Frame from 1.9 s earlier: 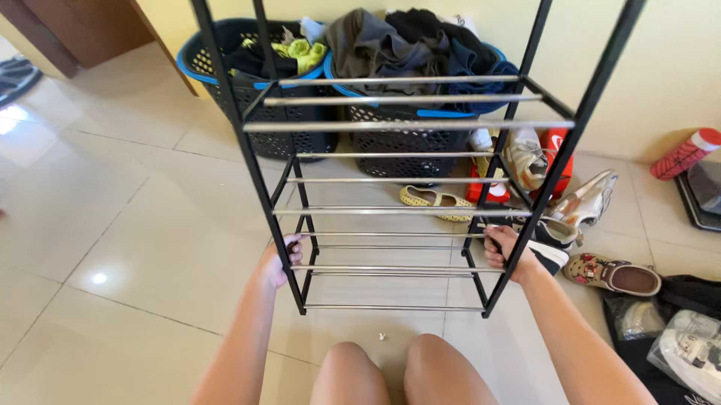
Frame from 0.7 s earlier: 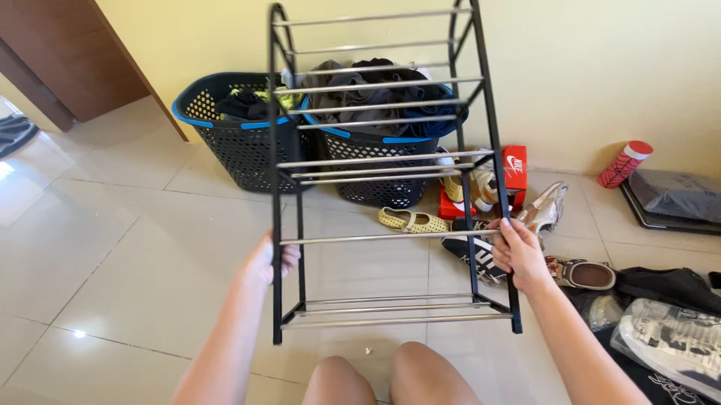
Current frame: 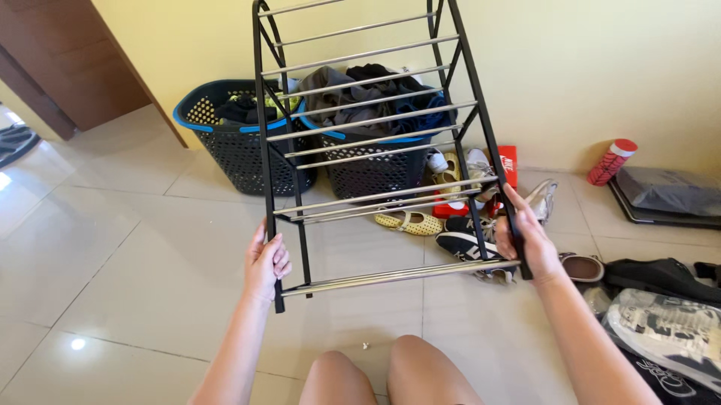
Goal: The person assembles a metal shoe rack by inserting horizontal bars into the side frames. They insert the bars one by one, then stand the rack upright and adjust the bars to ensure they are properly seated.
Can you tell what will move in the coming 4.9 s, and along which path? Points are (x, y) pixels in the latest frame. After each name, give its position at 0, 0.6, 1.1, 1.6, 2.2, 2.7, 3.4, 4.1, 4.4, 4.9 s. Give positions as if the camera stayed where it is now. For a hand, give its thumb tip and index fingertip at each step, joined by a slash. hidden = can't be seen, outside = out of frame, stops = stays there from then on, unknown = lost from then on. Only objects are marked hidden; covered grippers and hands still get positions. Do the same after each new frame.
black metal shoe rack: (377, 141) (389, 119) (365, 138) (338, 178) (344, 224) (349, 241) (326, 195) outside stops
left hand: (279, 240)/(272, 217) (293, 241)/(280, 219) (271, 256)/(255, 237) (252, 206)/(230, 201) (252, 259)/(244, 249) (214, 215)/(204, 202) (209, 228)/(186, 212) unknown
right hand: (522, 212)/(506, 184) (519, 180)/(527, 186) (484, 147)/(483, 150) (439, 220)/(438, 218) (450, 242)/(437, 232) (466, 114)/(472, 86) (445, 128)/(456, 105) outside outside outside

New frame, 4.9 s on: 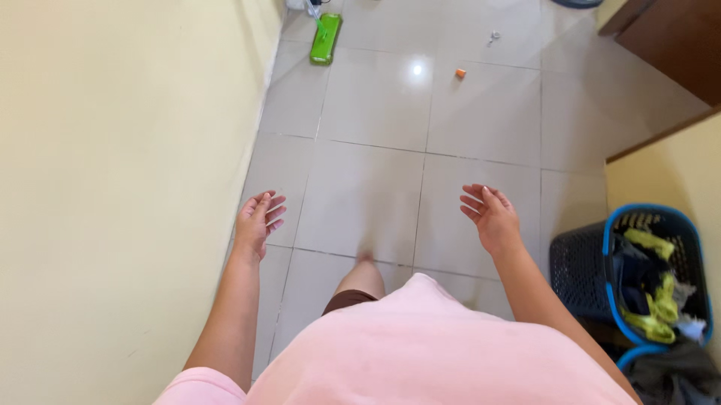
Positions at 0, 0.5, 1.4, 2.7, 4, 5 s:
green flat mop: (324, 36) (324, 36) (324, 36) (183, 35) (211, 279) outside
left hand: (267, 195)/(274, 194) (266, 90)/(272, 93) (274, 66)/(275, 70) (189, 88)/(196, 93) (117, 262)/(145, 252) outside
right hand: (486, 190)/(476, 189) (451, 76)/(445, 76) (336, 23)/(335, 29) (156, 64)/(155, 70) (206, 274)/(204, 290) outside

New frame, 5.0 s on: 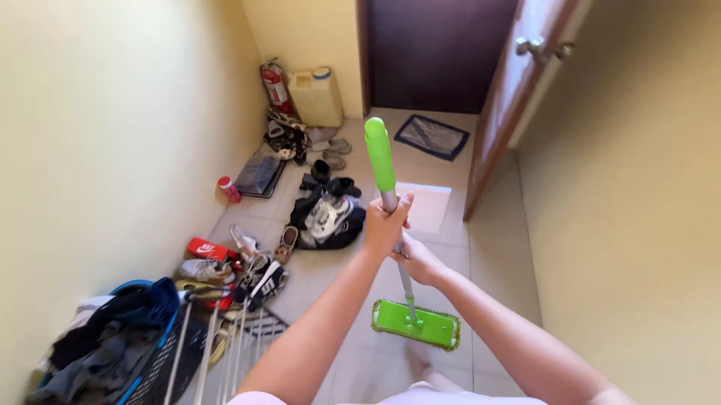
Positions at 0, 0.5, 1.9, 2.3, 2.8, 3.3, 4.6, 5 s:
green flat mop: (402, 264) (400, 133) (367, 7) (370, 10) (365, 29) (362, 32) (293, 46) (285, 57)
left hand: (411, 196)/(403, 217) (395, 106)/(394, 108) outside (370, 5)/(366, 6) (363, 23)/(360, 25) (359, 23)/(357, 25) (273, 37)/(277, 47) (265, 40)/(266, 50)
right hand: (391, 256)/(389, 238) (390, 158)/(391, 153) (363, 35)/(361, 35) (367, 28)/(366, 27) (360, 43)/(360, 41) (355, 46)/(356, 48) (329, 83)/(309, 76) (303, 95)/(298, 94)

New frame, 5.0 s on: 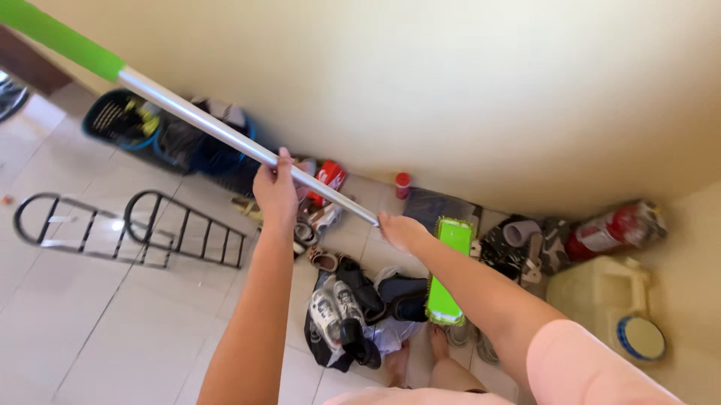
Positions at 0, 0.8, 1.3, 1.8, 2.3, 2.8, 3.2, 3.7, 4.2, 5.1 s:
green flat mop: (327, 191) (306, 177) (293, 183) (313, 175) (325, 169) (326, 160) (347, 151) (350, 150) (350, 149) (336, 155)
red cylindrical canister: (402, 186) (402, 186) (402, 186) (404, 169) (401, 169) (438, 158) (507, 178) (505, 195) stops
left hand: (283, 151)/(290, 158) (369, 197)/(363, 194) (334, 185)/(333, 186) (338, 183)/(338, 183) (345, 180)/(344, 180) (346, 174)/(344, 175) (357, 170)/(352, 171) (361, 170)/(357, 171) (362, 169)/(358, 170) (352, 171)/(350, 170)
right hand: (382, 231)/(385, 222) (342, 189)/(340, 177) (401, 174)/(402, 168) (400, 178)/(409, 162) (397, 172)/(407, 155) (432, 157)/(448, 147) (489, 171)/(508, 167) (491, 186)/(509, 180) (473, 222)/(485, 223) (410, 199)/(411, 190)

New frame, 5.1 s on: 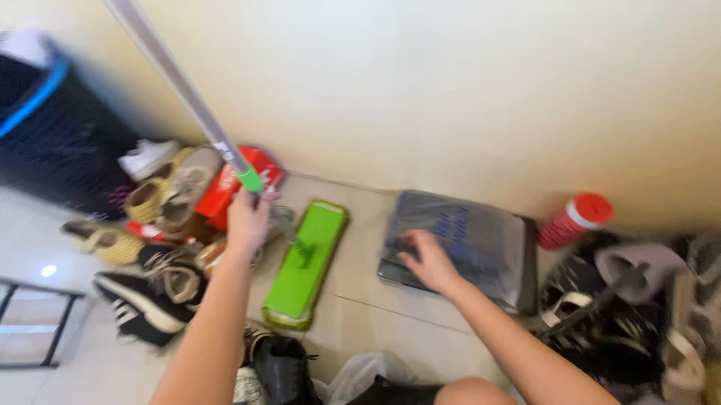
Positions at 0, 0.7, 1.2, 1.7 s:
green flat mop: (229, 155) (255, 133) (263, 127) (240, 147)
beige and white sneaker: (265, 234) (265, 234) (151, 255) (22, 376)
left hand: (269, 192)/(268, 190) (267, 242)/(257, 234) (227, 265)/(226, 254) (178, 270)/(179, 260)
right hand: (401, 254)/(404, 233) (243, 139)/(252, 129) (248, 130)/(258, 123) (229, 155)/(237, 143)

